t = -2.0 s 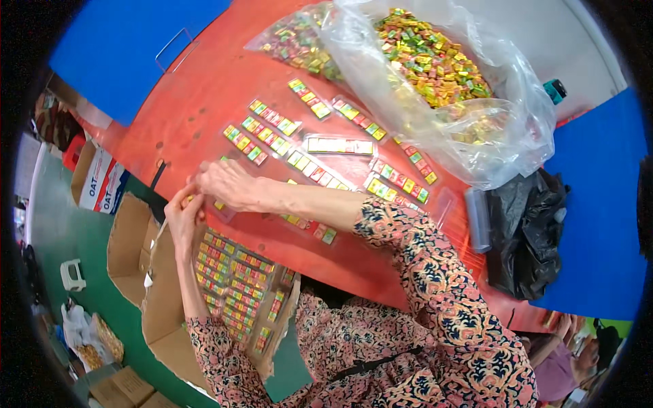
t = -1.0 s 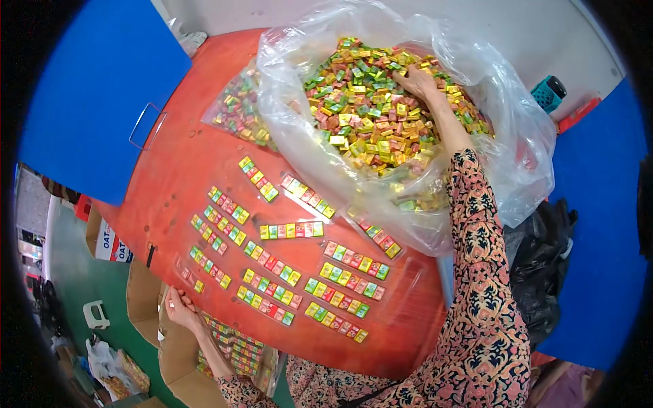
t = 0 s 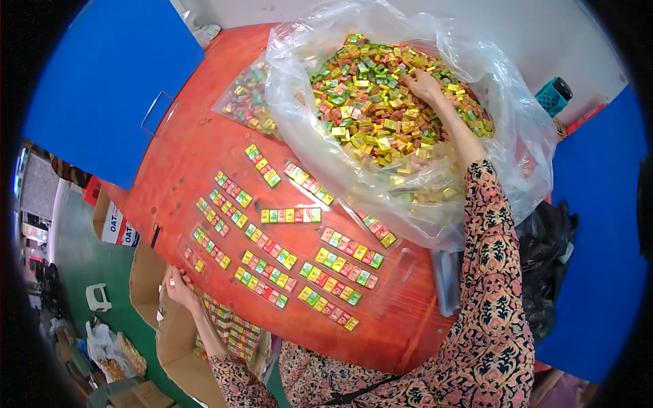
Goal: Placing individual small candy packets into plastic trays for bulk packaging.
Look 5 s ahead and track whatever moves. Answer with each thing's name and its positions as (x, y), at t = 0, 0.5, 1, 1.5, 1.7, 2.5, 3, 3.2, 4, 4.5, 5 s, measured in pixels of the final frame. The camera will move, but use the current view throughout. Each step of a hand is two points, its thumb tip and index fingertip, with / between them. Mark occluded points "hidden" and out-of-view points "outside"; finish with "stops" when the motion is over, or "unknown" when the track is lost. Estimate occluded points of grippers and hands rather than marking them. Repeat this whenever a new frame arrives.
handful of wrapped candies: hidden hidden hidden (285, 157) (280, 228) (295, 261) (286, 293) (261, 315) (208, 316) (209, 302) (210, 298)
left hand: (171, 273)/(173, 272) (172, 270)/(174, 271) (169, 274)/(172, 271) (232, 224)/(266, 214) (261, 219)/(281, 209) (272, 235)/(295, 231) (258, 275)/(283, 268) (240, 298)/(258, 291) (192, 308)/(200, 294) (193, 292)/(202, 287) (193, 287)/(202, 282)
right hand: (396, 78)/(406, 79) (390, 82)/(396, 70) (372, 84)/(379, 86) (286, 180)/(291, 172) (292, 240)/(281, 222) (416, 76)/(415, 72) (406, 79)/(410, 76) (420, 61)/(422, 58) (192, 247)/(191, 247) (196, 252)/(194, 249) (190, 284)/(191, 279)

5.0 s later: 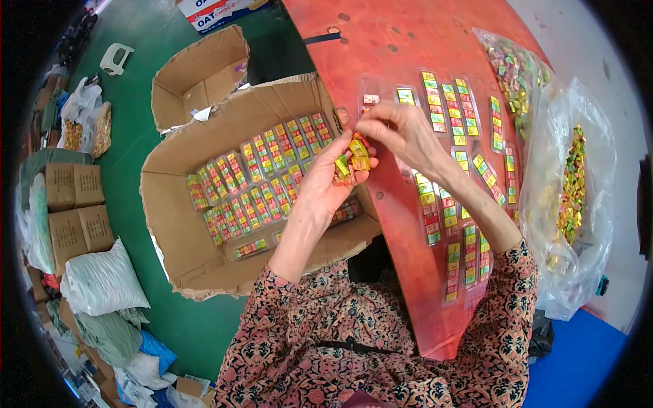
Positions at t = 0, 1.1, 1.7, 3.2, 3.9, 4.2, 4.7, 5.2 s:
handful of wrapped candies: (352, 161) (341, 155) (355, 142) stops
yellow candy packet: hidden (386, 115) (382, 91) (374, 100) (369, 101) (373, 101) (370, 100) (366, 100)
left hand: (346, 131)/(359, 136) (351, 122)/(352, 127) (370, 124)/(369, 118) (372, 123)/(370, 117) (372, 124)/(370, 119) (371, 122)/(370, 118) stops
right hand: (368, 130)/(367, 125) (386, 106)/(385, 105) (389, 84)/(384, 79) (388, 103)/(384, 92) (389, 106)/(386, 101) (397, 93)/(397, 88) (380, 101)/(379, 91) (374, 98)/(367, 84)

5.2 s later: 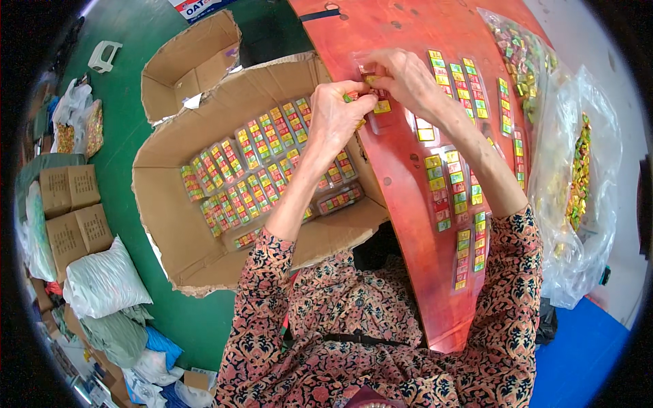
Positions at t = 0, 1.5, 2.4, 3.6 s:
handful of wrapped candies: (359, 121) (358, 120) (347, 112) (342, 112)
green candy packet: (351, 97) (352, 96) hidden (361, 54)
left hand: (373, 99)/(371, 93) (376, 97)/(367, 85) (350, 74)/(360, 89) (337, 74)/(356, 87)
right hand: (378, 76)/(370, 62) (379, 76)/(378, 67) (370, 86)/(368, 80) (364, 56)/(364, 55)

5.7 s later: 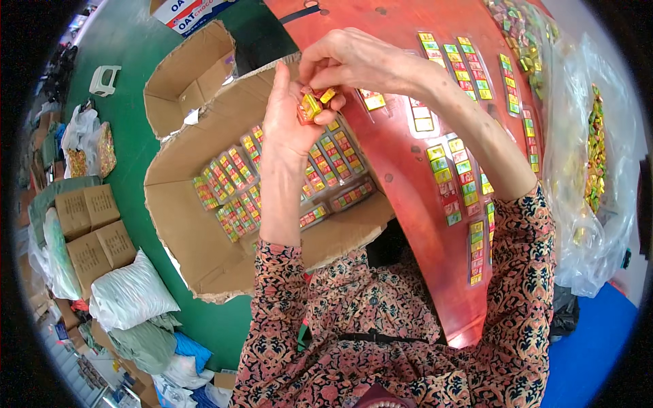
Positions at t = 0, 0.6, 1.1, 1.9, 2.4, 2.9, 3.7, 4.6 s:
handful of wrapped candies: (314, 104) (319, 103) (326, 100) (315, 96) (308, 88) (314, 94) (327, 102) hidden
orange candy packet: (306, 89) (344, 50) (344, 50) hidden hidden hidden hidden hidden
yellow candy packet: hidden hidden hidden (335, 82) (322, 65) (322, 65) hidden (346, 52)
left hand: (277, 58)/(330, 63) (328, 76)/(334, 71) (328, 73)/(336, 74) (295, 68)/(329, 70) (293, 65)/(305, 57) (299, 68)/(317, 51) (316, 77)/(331, 72) (332, 74)/(337, 77)
right hand: (316, 78)/(314, 72) (351, 42)/(344, 35) (348, 45)/(340, 38) (339, 68)/(337, 67) (341, 53)/(340, 50) (332, 61)/(332, 55) (364, 61)/(366, 55) (350, 49)/(356, 44)

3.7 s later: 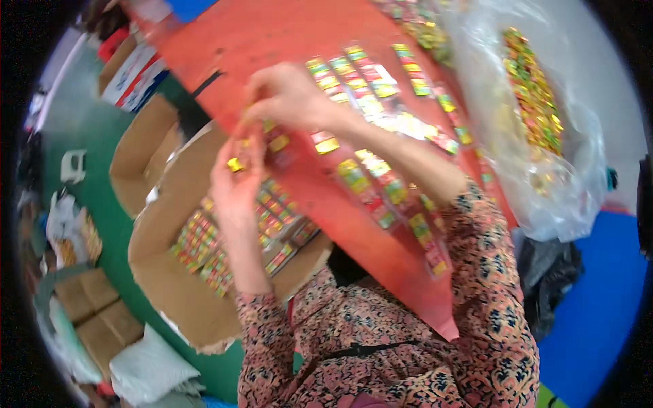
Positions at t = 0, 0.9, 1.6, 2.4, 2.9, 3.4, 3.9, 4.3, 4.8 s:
left hand: (223, 142)/(234, 133) (234, 135)/(242, 134) (235, 136)/(242, 133) (237, 136)/(238, 128) (229, 138)/(232, 134) (226, 135)/(230, 134) (231, 133)/(235, 136) (235, 133)/(241, 135) (239, 133)/(245, 134)
right hand: (248, 117)/(251, 110) (245, 106)/(250, 98) (249, 104)/(250, 97) (250, 110)/(249, 104) (403, 67)/(402, 64) (535, 128)/(535, 125) (487, 81)/(483, 75) (497, 82)/(498, 83) (397, 86)/(389, 76)

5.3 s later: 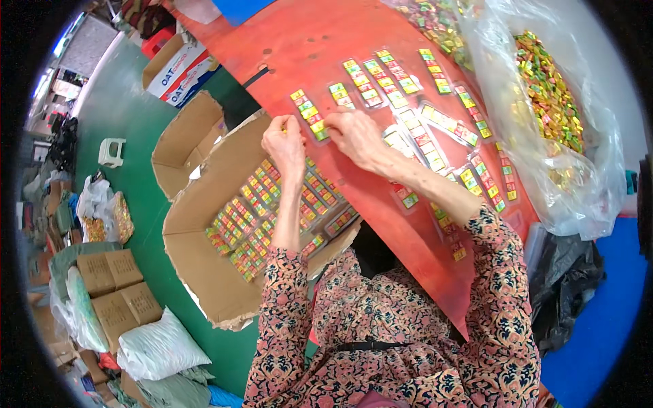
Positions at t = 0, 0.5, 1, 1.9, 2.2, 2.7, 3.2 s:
green candy packet: (321, 135) (328, 136) (336, 138) stops
clear plastic tray lid: (510, 236) (510, 236) (510, 236) (510, 236) (510, 236) (489, 257) (501, 255)
left hand: (292, 117)/(297, 119) (281, 118)/(287, 120) (342, 116)/(348, 112) (479, 154)/(477, 141) (440, 240)/(458, 209) (438, 238)/(458, 208) (435, 244)/(453, 213)
right hand: (337, 129)/(333, 127) (313, 137)/(321, 136) (385, 142)/(390, 131) (509, 191)/(508, 187) (506, 205)/(506, 193) (503, 245)/(502, 236) (507, 262)/(513, 261)

